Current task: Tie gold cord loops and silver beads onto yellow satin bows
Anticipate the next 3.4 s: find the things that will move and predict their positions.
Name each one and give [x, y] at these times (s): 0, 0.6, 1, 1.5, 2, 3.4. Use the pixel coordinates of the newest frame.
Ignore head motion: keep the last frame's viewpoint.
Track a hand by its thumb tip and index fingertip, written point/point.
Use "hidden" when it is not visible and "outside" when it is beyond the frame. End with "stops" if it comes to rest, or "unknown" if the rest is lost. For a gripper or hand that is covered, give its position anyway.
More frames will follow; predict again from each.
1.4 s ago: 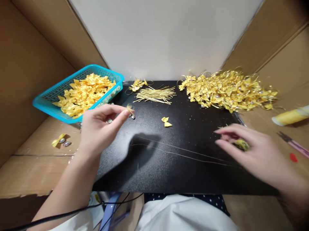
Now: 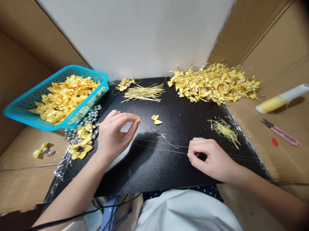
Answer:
thin gold thread: [163, 139] [149, 139] [149, 139] [153, 134] [160, 138] [172, 148]
left hand: [139, 122]/[139, 124] [138, 119]/[138, 121] [139, 121]/[139, 122] [134, 120]/[135, 122] [129, 118]/[129, 120] [126, 115]/[125, 116]
right hand: [190, 154]/[197, 164] [154, 136]/[156, 142] [146, 130]/[148, 124] [153, 137]/[156, 140] [170, 148]/[176, 151] [211, 163]/[214, 169]

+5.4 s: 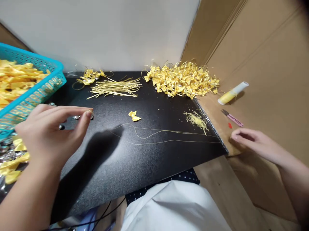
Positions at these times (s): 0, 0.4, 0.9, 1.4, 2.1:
thin gold thread: [162, 132] [143, 131] [112, 127] [126, 128] [113, 126]
left hand: [92, 116]/[91, 115] [93, 116]/[93, 116] [82, 115]/[83, 116] [78, 114]/[81, 114] [79, 114]/[82, 115]
right hand: [230, 136]/[231, 142] [147, 141]/[149, 133] [104, 126]/[105, 126] [130, 128]/[134, 130] [118, 130]/[120, 121]

